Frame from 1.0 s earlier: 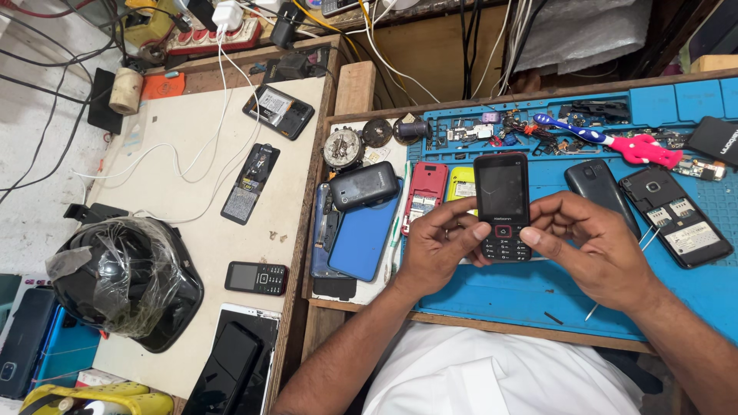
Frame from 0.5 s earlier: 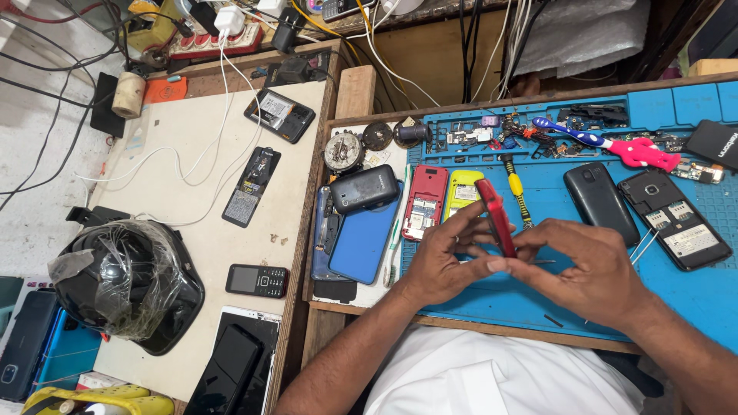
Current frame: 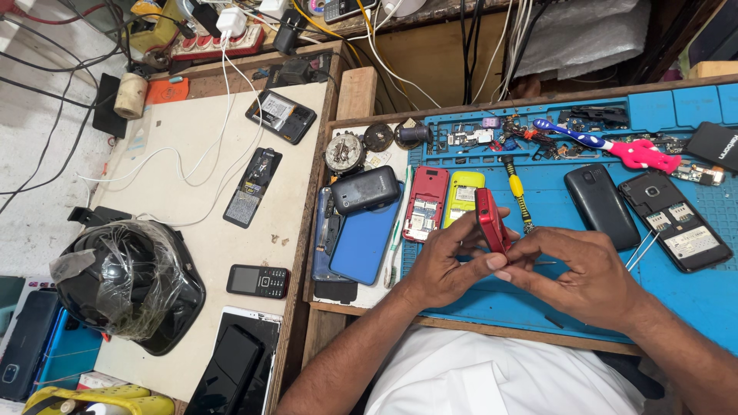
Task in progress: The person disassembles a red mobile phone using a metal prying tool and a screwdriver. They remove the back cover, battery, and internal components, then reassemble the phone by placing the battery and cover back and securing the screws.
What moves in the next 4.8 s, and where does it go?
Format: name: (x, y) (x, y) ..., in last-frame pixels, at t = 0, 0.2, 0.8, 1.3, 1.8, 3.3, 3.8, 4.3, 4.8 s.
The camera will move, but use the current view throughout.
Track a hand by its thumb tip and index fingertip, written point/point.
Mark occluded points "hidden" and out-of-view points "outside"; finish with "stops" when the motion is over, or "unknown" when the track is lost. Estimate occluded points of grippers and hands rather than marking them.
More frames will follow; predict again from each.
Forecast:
red and black keypad phone: (490, 221) (490, 221) (491, 222) (489, 221) (473, 232) (504, 239) (494, 257) stops
left hand: (501, 259)/(504, 212) (501, 259)/(503, 213) (501, 259)/(504, 211) (498, 260)/(497, 207) (461, 233)/(470, 191) (485, 247)/(510, 210) (508, 274)/(503, 204) (508, 277)/(503, 209) (516, 284)/(508, 212)
right hand: (507, 278)/(506, 260) (508, 278)/(506, 261) (508, 279)/(507, 262) (509, 280)/(505, 263) (525, 256)/(526, 245) (518, 250)/(512, 209) (520, 252)/(507, 208) (520, 253)/(508, 216) (532, 258)/(516, 222)

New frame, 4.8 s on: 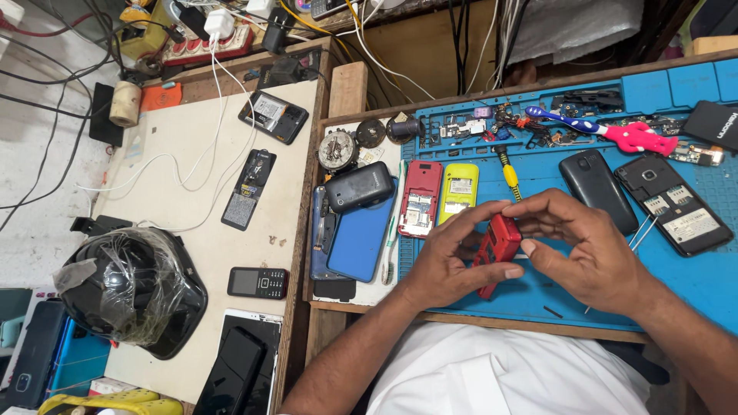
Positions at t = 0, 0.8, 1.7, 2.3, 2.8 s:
red and black keypad phone: (497, 251) (499, 247) (490, 250) (471, 243) (456, 228)
left hand: (514, 277)/(504, 204) (516, 269)/(504, 199) (498, 249)/(495, 201) (464, 222)/(467, 191) (460, 220)/(435, 187)
right hand: (529, 250)/(512, 214) (536, 233)/(515, 209) (507, 243)/(515, 214) (502, 250)/(505, 192) (489, 271)/(477, 225)

